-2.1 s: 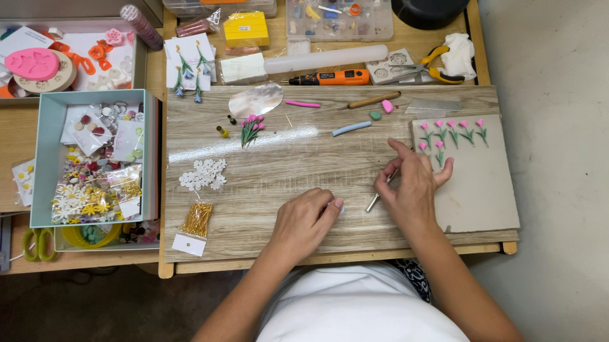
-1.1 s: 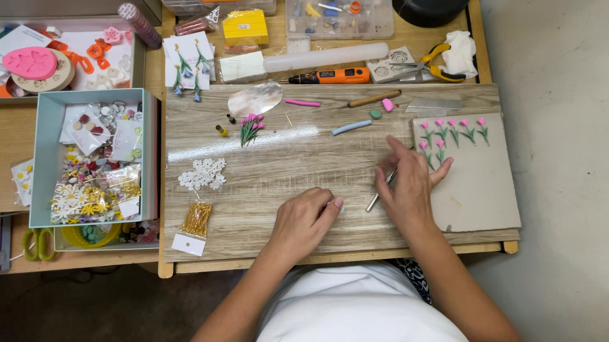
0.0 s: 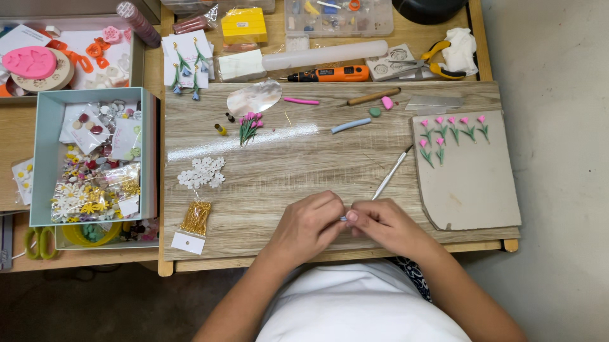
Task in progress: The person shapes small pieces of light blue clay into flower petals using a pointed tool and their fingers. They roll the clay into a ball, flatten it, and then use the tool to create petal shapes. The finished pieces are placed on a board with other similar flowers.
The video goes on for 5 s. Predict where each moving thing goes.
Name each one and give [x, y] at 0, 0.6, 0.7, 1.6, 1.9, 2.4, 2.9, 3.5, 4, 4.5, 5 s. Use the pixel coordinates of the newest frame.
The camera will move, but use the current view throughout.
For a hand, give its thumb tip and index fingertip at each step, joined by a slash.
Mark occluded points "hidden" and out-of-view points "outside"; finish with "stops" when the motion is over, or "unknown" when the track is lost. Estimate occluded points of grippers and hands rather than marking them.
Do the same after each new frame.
light blue clay lump: [344, 219] [351, 231] [352, 237] [348, 225] [343, 225] [353, 231] [363, 218] [355, 207] [355, 213] [351, 218] [364, 234]
left hand: [349, 222]/[339, 221] [363, 236]/[342, 247] [355, 242]/[337, 250] [356, 234]/[332, 235] [353, 227]/[330, 237] [352, 222]/[332, 232] [355, 208]/[356, 224] [354, 205]/[347, 219] [351, 197]/[349, 222] [360, 223]/[336, 227] [360, 220]/[345, 238]
right hand: [348, 212]/[354, 231] [354, 229]/[360, 253] [354, 243]/[363, 253] [339, 234]/[361, 236] [344, 235]/[357, 241] [344, 232]/[363, 239] [353, 218]/[365, 233] [370, 195]/[366, 228] [349, 220]/[364, 223] [349, 227]/[370, 231] [351, 229]/[368, 242]

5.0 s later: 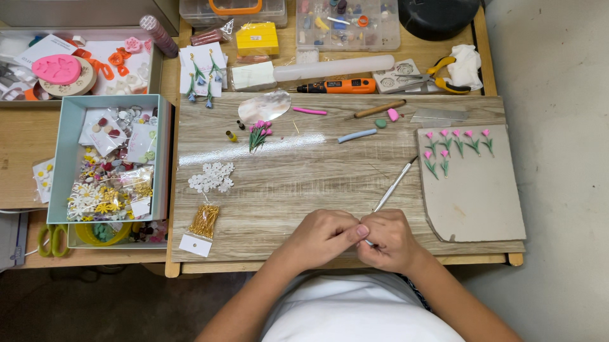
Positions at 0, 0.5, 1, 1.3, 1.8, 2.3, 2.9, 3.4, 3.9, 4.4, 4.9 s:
light blue clay lump: [367, 241] [365, 229] [365, 218] [356, 218] [362, 224] [361, 230] [358, 224] [364, 227] [371, 226] [358, 220] [358, 217]
left hand: [364, 227]/[348, 245] [359, 219]/[347, 236] [365, 216]/[340, 239] [349, 204]/[333, 224] [365, 229]/[345, 239] [370, 236]/[338, 246] [357, 216]/[339, 242] [357, 214]/[338, 242] [356, 213]/[349, 241] [348, 203]/[345, 226] [358, 215]/[344, 235]
right hand: [355, 236]/[371, 250] [354, 230]/[368, 242] [373, 203]/[366, 235] [370, 214]/[361, 241] [363, 223]/[370, 234] [365, 226]/[370, 246] [362, 217]/[366, 244] [355, 231]/[369, 240] [362, 224]/[369, 243] [368, 228]/[369, 244] [350, 225]/[370, 228]

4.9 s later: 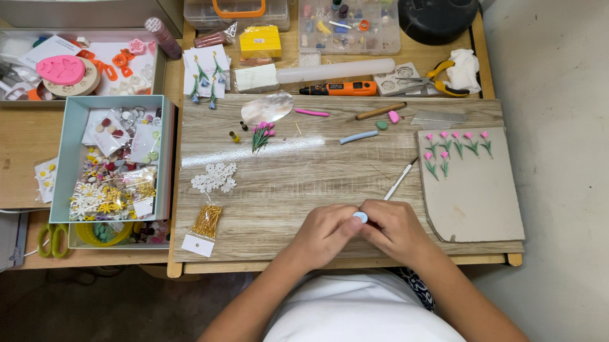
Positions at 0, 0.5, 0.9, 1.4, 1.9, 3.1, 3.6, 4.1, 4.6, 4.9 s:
light blue clay lump: [360, 217] [366, 237] [366, 230] [361, 223] [365, 220] [359, 233] [360, 232] [368, 230] [355, 222] [356, 225]
left hand: [360, 215]/[346, 235] [359, 227]/[346, 254] [361, 228]/[336, 247] [371, 226]/[349, 236] [358, 210]/[339, 230] [370, 241]/[345, 245] [358, 224]/[338, 246] [367, 225]/[348, 247] [359, 217]/[348, 226] [360, 223]/[350, 231]
right hand: [352, 224]/[371, 228] [354, 238]/[376, 251] [358, 233]/[367, 244] [370, 221]/[365, 242] [372, 215]/[366, 241] [367, 231]/[375, 248] [377, 239]/[358, 249] [361, 235]/[382, 260] [352, 236]/[363, 226] [357, 233]/[360, 231]

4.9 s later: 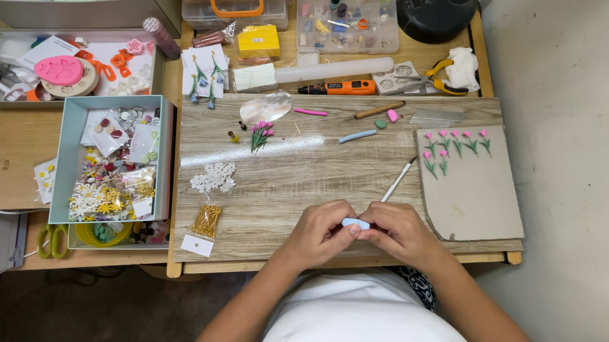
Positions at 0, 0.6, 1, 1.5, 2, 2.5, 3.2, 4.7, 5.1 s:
light blue clay lump: [356, 224] [363, 231] [357, 225] [353, 222] [366, 214] [365, 212] [359, 221] [355, 213] [360, 221]
left hand: [360, 223]/[350, 231] [358, 225]/[345, 242] [344, 205]/[339, 236] [347, 204]/[344, 236] [355, 208]/[359, 239] [357, 212]/[366, 213] [362, 223]/[365, 218] [355, 212]/[369, 208] [354, 213]/[376, 217]
right hand: [357, 233]/[360, 230] [363, 234]/[361, 241] [371, 227]/[365, 249] [347, 230]/[345, 207] [359, 218]/[354, 208] [355, 217]/[356, 204] [354, 232]/[352, 210] [352, 225]/[354, 201] [351, 234]/[354, 208]

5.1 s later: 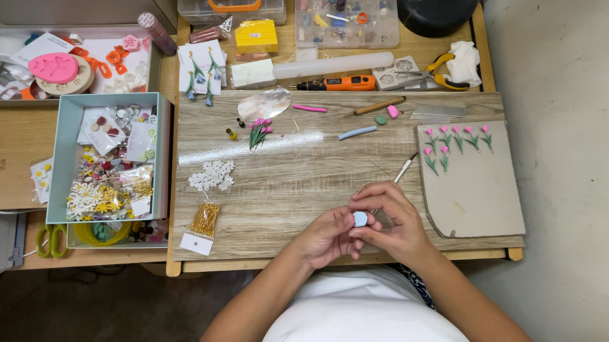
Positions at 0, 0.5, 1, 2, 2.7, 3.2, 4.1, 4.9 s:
light blue clay lump: [360, 219] [365, 224] [362, 221] [363, 218] [358, 213] [356, 209] [341, 201] [341, 191]
silver craft knife: [395, 181] [395, 181] [395, 181] [395, 181] [395, 181] [395, 181] [397, 179] [417, 203]
left hand: [354, 210]/[375, 214] [360, 216]/[377, 219] [357, 213]/[371, 217] [360, 219]/[361, 215] [364, 222]/[363, 219] [356, 205]/[361, 207] [340, 205]/[342, 194] [341, 199]/[341, 183]
right hand: [351, 231]/[353, 205] [353, 235]/[357, 214] [349, 232]/[354, 213] [352, 224]/[349, 206] [356, 227]/[361, 221] [361, 238]/[359, 194] [400, 197]/[385, 191] [408, 206]/[406, 187]

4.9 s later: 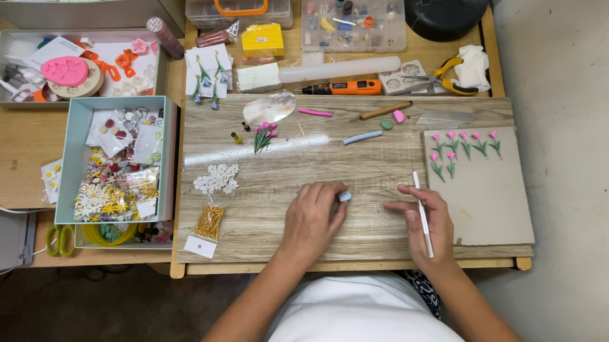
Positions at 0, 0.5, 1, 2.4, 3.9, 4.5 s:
silver craft knife: [422, 209] [408, 225] [398, 227] [388, 224] [369, 167] [410, 206]
left hand: [344, 203]/[345, 188] [346, 203]/[344, 190] [345, 203]/[344, 187] [342, 200]/[339, 190] [336, 199]/[335, 188] [336, 201]/[335, 199]
right hand: [412, 212]/[410, 192] [400, 230]/[385, 213] [380, 217]/[377, 208] [370, 215]/[378, 217] [363, 161]/[359, 150] [396, 186]/[394, 192]

